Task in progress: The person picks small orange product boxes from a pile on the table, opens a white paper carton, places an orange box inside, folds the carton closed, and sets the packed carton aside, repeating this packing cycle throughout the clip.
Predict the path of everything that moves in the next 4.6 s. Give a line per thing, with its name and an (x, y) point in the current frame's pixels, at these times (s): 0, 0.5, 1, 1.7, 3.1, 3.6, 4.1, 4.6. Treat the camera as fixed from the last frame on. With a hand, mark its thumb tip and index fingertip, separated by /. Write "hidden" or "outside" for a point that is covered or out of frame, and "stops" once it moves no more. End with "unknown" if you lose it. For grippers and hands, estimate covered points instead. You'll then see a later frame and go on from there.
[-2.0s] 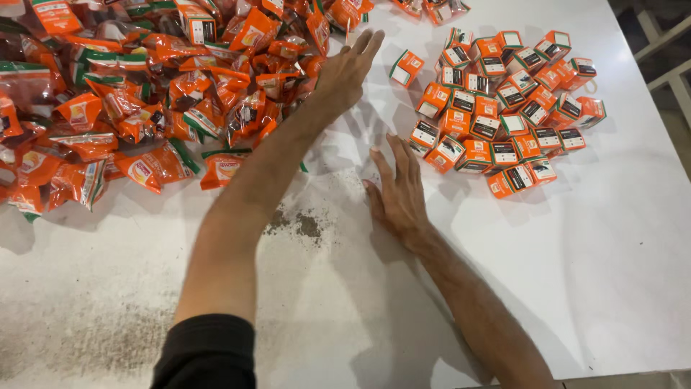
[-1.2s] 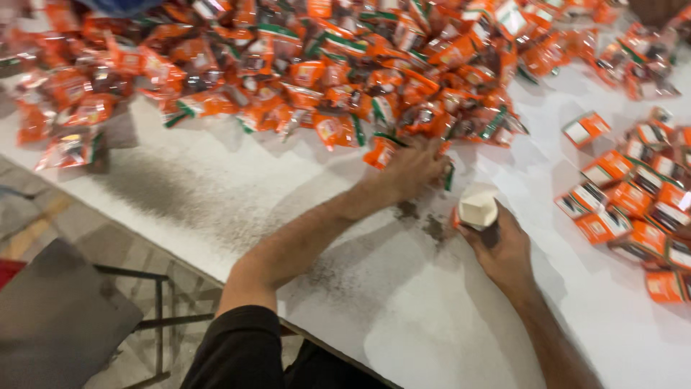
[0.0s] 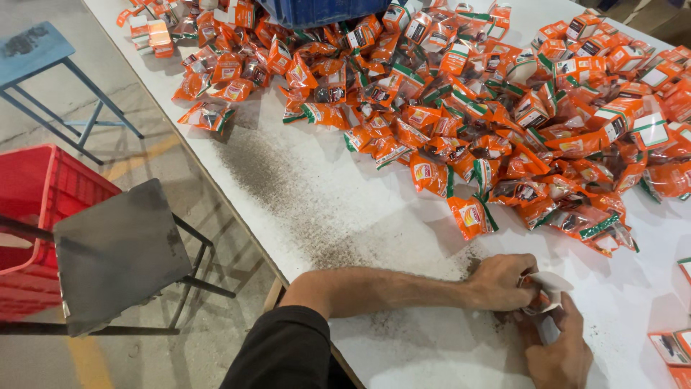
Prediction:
orange paper carton: (543, 297) (532, 310) (542, 328) (613, 362) outside stops
orange paper carton: hidden hidden hidden hidden outside (590, 336) (593, 356) (582, 334)
orange plastic pouch: hidden hidden hidden hidden (545, 255) (543, 241) (654, 351) (620, 336)
left hand: (532, 292)/(529, 278) (530, 290)/(535, 293) (551, 319)/(547, 308) (619, 385)/(637, 368) outside (538, 262)/(539, 231) (593, 343)/(626, 341) (605, 337)/(610, 326)
right hand: (520, 316)/(570, 292) (520, 329)/(558, 306) (535, 355)/(561, 329) (591, 370)/(641, 363) (644, 347)/outside (576, 346)/(619, 329) (578, 357)/(606, 336) (587, 358)/(619, 335)

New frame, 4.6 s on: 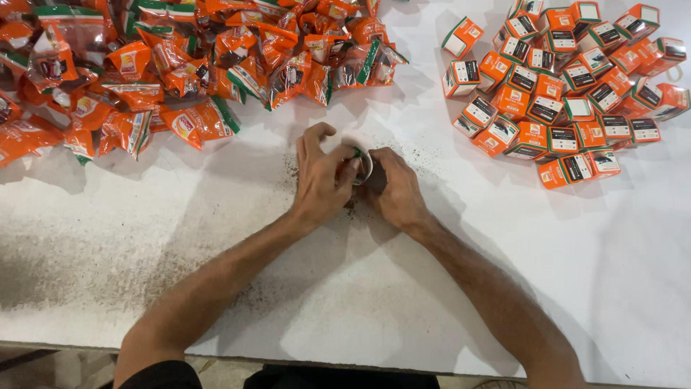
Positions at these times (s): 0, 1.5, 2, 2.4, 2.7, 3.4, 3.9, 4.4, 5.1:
orange paper carton: (360, 169) (361, 168) (448, 104) (453, 96) (453, 96) (453, 96) (453, 96) (453, 96) hidden
orange paper carton: hidden hidden hidden outside (380, 149) (359, 168) (348, 176) (356, 190) (344, 171)
orange plastic pouch: (289, 78) (289, 78) (289, 78) (289, 78) (289, 78) (302, 126) (346, 155) (358, 177) (346, 165)
left hand: (356, 167)/(352, 157) (351, 183)/(355, 171) (291, 72)/(288, 37) outside (378, 182)/(377, 113) (296, 147)/(289, 115) (333, 173)/(339, 147) (339, 189)/(350, 163) (336, 166)/(330, 139)
right hand: (363, 188)/(367, 156) (363, 189)/(372, 157) (382, 151)/(429, 113) (376, 155)/(402, 113) (395, 163)/(375, 139) (356, 186)/(365, 151) (351, 196)/(355, 157) (359, 195)/(351, 157) (354, 191)/(364, 152)

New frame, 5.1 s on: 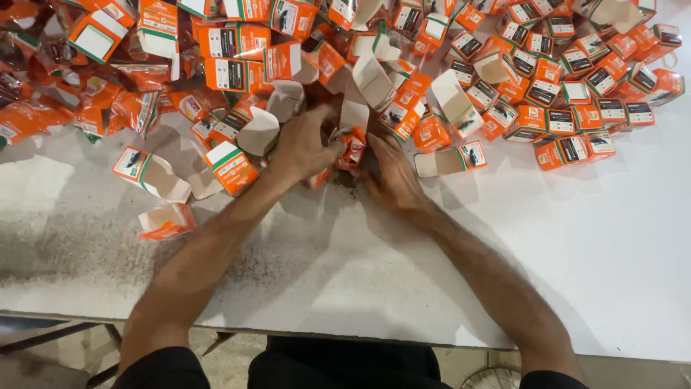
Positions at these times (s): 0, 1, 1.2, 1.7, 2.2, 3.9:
left hand: (343, 146)/(337, 120) (352, 151)/(361, 137) (352, 153)/(360, 137) (355, 165)/(354, 155) (356, 183)/(354, 169) (230, 48)/(241, 30)
right hand: (360, 171)/(370, 133) (361, 175)/(362, 144) (363, 176)/(361, 143) (363, 172)/(381, 141) (363, 181)/(364, 136) unknown

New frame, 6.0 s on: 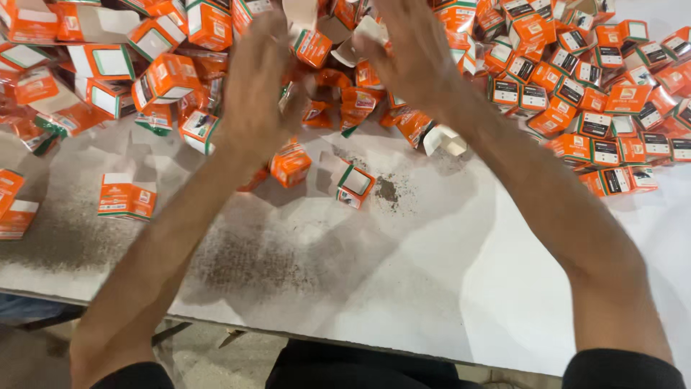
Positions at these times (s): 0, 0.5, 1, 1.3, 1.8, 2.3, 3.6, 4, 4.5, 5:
orange paper carton: (354, 186) (377, 177) (420, 211) (418, 210) (412, 211) (423, 224) (399, 187) (397, 187) (481, 169) (498, 168)
orange plastic pouch: hidden (383, 122) (383, 122) (389, 121) (357, 156) (422, 223) hidden hidden hidden hidden
orange paper carton: hidden hidden hidden (401, 92) (392, 91) (392, 91) (392, 91) (392, 91) (394, 92) (404, 178)
left hand: (317, 111)/(295, 64) (339, 119)/(330, 82) (328, 128)/(336, 95) (390, 136)/(395, 113) (344, 161)/(353, 146) (410, 227)/(411, 211) (395, 192)/(405, 174) (394, 196)/(398, 185) (382, 127)/(388, 93) (393, 168)/(392, 165)
right hand: (362, 70)/(366, 25) (364, 209)/(366, 165) (405, 230)/(425, 193) (401, 227)/(426, 192) (401, 231)/(416, 200) (409, 231)/(415, 203) (399, 206)/(410, 178) (397, 202)/(409, 174) (447, 184)/(462, 161) (393, 198)/(411, 155)

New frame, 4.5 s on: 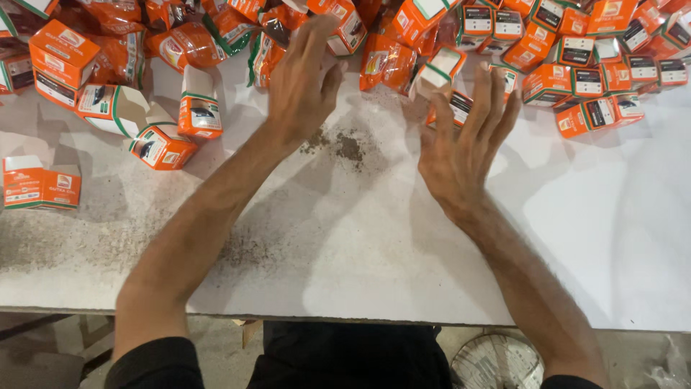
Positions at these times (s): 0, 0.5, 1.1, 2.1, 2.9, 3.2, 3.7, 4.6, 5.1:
orange paper carton: (451, 110) (469, 107) (469, 107) (469, 107) (469, 107) (469, 107) (469, 107) hidden hidden
orange paper carton: (343, 27) (366, 129) (353, 130) (350, 127) (346, 136) (356, 142) (356, 144) (520, 110) (520, 110)
orange plastic pouch: (267, 61) (267, 61) (293, 70) (348, 129) (346, 141) hidden hidden hidden hidden
orange paper carton: (437, 73) (437, 73) (437, 73) (437, 73) (437, 73) (437, 73) (437, 73) (444, 128) (396, 135)
orange plastic pouch: (389, 64) (389, 64) (389, 64) (389, 64) (389, 64) (389, 64) (389, 64) (405, 70) (367, 112)
left hand: (338, 74)/(337, 28) (354, 120)/(352, 115) (300, 89)/(295, 62) (346, 127)/(339, 105) (345, 126)/(343, 131) (350, 149)/(360, 126) (351, 173)/(352, 151) (386, 88)/(409, 70) (355, 126)/(353, 99)
right hand: (416, 132)/(428, 102) (358, 155)/(371, 102) (349, 161)/(361, 121) (357, 159)/(364, 116) (367, 164)/(355, 122) (365, 167)/(372, 132) (361, 169)/(365, 125) (419, 154)/(444, 112) (381, 157)/(391, 128)

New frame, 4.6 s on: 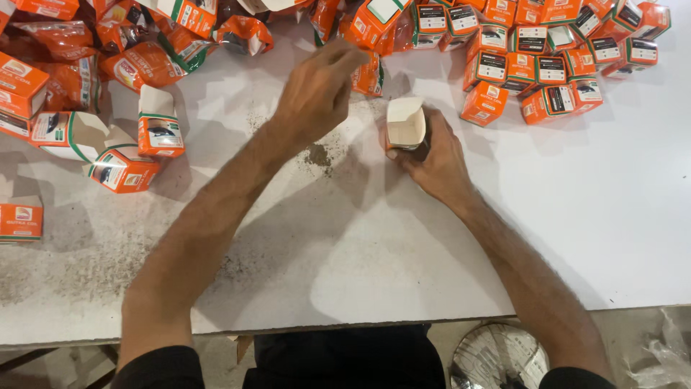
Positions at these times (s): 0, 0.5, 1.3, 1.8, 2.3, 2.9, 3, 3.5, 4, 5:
orange paper carton: (405, 125) (363, 137) (335, 132) (332, 136) (334, 137) (335, 136) (351, 125) (457, 68) stops
orange plastic pouch: (365, 71) (327, 116) (338, 133) (333, 135) hidden hidden hidden hidden hidden hidden
orange paper carton: (160, 124) (160, 124) (160, 124) (160, 124) (160, 124) (160, 124) (160, 124) (350, 108) (342, 125) (346, 143)
orange plastic pouch: (245, 35) (245, 35) (245, 35) (245, 35) (245, 35) (245, 35) (245, 35) (245, 35) (260, 62) (340, 132)
left hand: (351, 91)/(371, 71) (321, 131)/(312, 105) (329, 126)/(322, 112) (321, 131)/(327, 127) (329, 155)/(332, 132) (323, 170)/(329, 144) (297, 163)/(295, 123) (303, 144)/(336, 105) (255, 87)/(247, 54) (335, 131)/(327, 112)
right hand: (391, 153)/(411, 110) (354, 159)/(361, 130) (339, 162)/(355, 110) (347, 164)/(339, 134) (344, 161)/(358, 127) (351, 163)/(346, 151) (368, 146)/(366, 136) (340, 147)/(358, 92) (338, 154)/(351, 106) (342, 161)/(339, 123)

